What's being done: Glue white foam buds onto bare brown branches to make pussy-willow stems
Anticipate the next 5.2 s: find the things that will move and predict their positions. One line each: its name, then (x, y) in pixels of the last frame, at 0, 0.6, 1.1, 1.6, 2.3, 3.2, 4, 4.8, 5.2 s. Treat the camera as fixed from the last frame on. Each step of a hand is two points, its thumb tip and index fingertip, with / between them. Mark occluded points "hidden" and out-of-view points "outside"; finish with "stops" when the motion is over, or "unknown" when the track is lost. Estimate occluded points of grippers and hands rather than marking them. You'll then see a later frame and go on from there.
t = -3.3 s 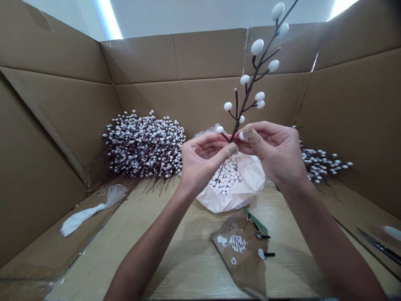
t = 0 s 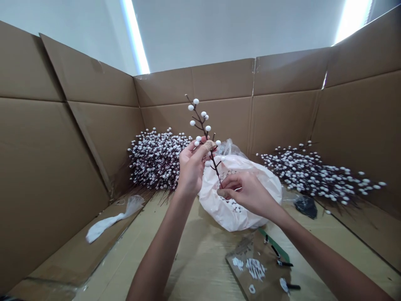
brown branch with white buds: (209, 144) (207, 150) (215, 146) (220, 147) (228, 152) (240, 158) (240, 157) (238, 155) (236, 156)
white foam bud: (218, 143) (218, 145) (229, 154) (235, 158) (241, 162) (254, 170) (252, 174) (249, 174) (249, 172)
white foam bud: hidden hidden hidden hidden (247, 160) (257, 154) (253, 159) (249, 162) (249, 159)
left hand: (216, 143)/(209, 140) (215, 145)/(207, 144) (226, 152)/(218, 148) (231, 156)/(222, 150) (237, 159)/(229, 151) (249, 165)/(240, 159) (252, 169)/(242, 162) (252, 171)/(242, 164) (249, 167)/(241, 161)
right hand: (219, 193)/(220, 194) (232, 185)/(227, 188) (230, 196)/(227, 197) (223, 196)/(225, 198) (249, 158)/(243, 158) (261, 151)/(259, 154) (255, 156)/(250, 158) (249, 161)/(247, 159) (251, 156)/(246, 158)

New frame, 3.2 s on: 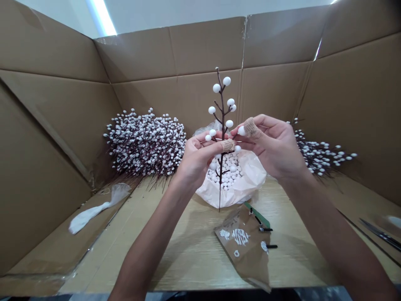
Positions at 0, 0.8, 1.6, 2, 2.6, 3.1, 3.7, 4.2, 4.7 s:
brown branch with white buds: (223, 137) (223, 136) (221, 133) (219, 135) (202, 143) (202, 140) (193, 145) (188, 143) (191, 152)
white foam bud: (241, 130) (236, 137) (233, 141) (233, 137) (207, 120) hidden hidden hidden hidden
left hand: (232, 144)/(224, 138) (235, 148)/(225, 141) (235, 150)/(225, 143) (233, 146)/(225, 140) (205, 130)/(202, 125) (177, 119)/(182, 112) (191, 126)/(177, 110) (185, 121)/(175, 115) (191, 123)/(186, 116)
right hand: (245, 126)/(244, 131) (238, 132)/(234, 136) (233, 139)/(231, 137) (235, 134)/(230, 136) (211, 182)/(212, 183) (209, 184)/(215, 184) (207, 182)/(216, 188) (205, 181)/(214, 189) (221, 173)/(217, 174)

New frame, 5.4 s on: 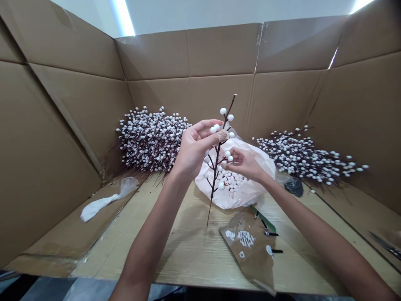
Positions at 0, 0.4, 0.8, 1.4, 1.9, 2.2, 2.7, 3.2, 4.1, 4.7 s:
brown branch with white buds: (217, 161) (224, 163) (232, 164) (230, 164) (229, 164) (230, 164) (229, 169) (227, 176) (211, 177) (216, 180)
white foam bud: hidden (252, 139) (258, 133) (250, 138) (246, 140) (246, 139) hidden hidden hidden hidden
left hand: (226, 136)/(224, 126) (236, 140)/(234, 132) (246, 145)/(241, 136) (249, 146)/(243, 140) (249, 146)/(243, 140) (250, 145)/(243, 138) (237, 137)/(234, 126) (239, 138)/(231, 127) (225, 135)/(218, 124) (235, 145)/(227, 132)
right hand: (222, 165)/(226, 161) (256, 143)/(251, 135) (263, 130)/(258, 133) (254, 136)/(251, 137) (248, 139)/(247, 139) (249, 139)/(247, 138) (238, 149)/(238, 145) (237, 152)/(234, 147) (229, 184)/(227, 186) (243, 143)/(238, 145)

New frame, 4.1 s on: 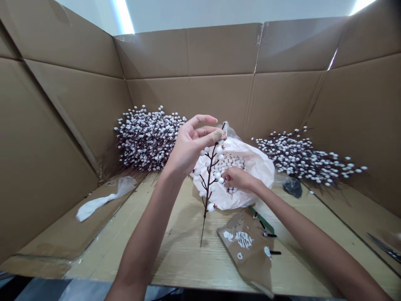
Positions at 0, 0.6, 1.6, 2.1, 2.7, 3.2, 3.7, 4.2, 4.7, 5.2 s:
brown branch with white buds: (209, 177) (214, 180) (224, 185) (220, 186) (218, 187) (217, 188) (214, 187) (213, 186) (211, 183) (211, 182)
white foam bud: hidden (240, 145) (254, 135) (254, 138) (256, 140) (253, 141) (250, 143) (246, 145) (243, 144) (243, 142)
left hand: (224, 135)/(216, 124) (233, 144)/(225, 132) (250, 148)/(229, 136) (250, 151)/(227, 137) (249, 153)/(227, 137) (250, 154)/(228, 137) (247, 156)/(227, 136) (240, 156)/(222, 135) (238, 155)/(218, 135) (241, 153)/(216, 134)
right hand: (228, 184)/(226, 186) (242, 143)/(236, 145) (258, 135)/(256, 136) (261, 136)/(253, 139) (262, 135)/(255, 141) (259, 138)/(254, 141) (253, 142)/(249, 141) (248, 144)/(245, 142) (244, 145)/(242, 143) (244, 143)/(244, 142)

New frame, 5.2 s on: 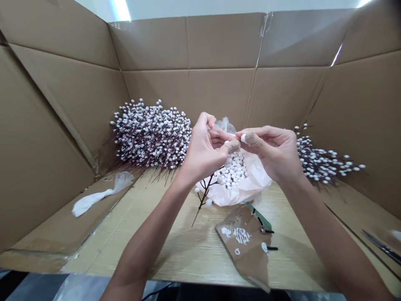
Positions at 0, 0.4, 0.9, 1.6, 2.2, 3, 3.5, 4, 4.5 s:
brown branch with white buds: (211, 179) (206, 170) (178, 164) (165, 114) (138, 119) (124, 117) (135, 124) hidden hidden
white foam bud: (244, 137) (224, 120) (169, 104) (158, 79) hidden hidden hidden hidden hidden
left hand: (241, 149)/(216, 129) (223, 132)/(198, 120) (175, 113)/(153, 114) (73, 104)/(71, 108) outside/(7, 120) outside outside outside outside
right hand: (246, 138)/(245, 137) (242, 142)/(225, 140) (183, 212)/(192, 213) (161, 125)/(165, 128) (124, 121)/(127, 124) (109, 119)/(111, 122) (126, 122)/(129, 125) (128, 125)/(130, 129) (125, 128)/(127, 131)

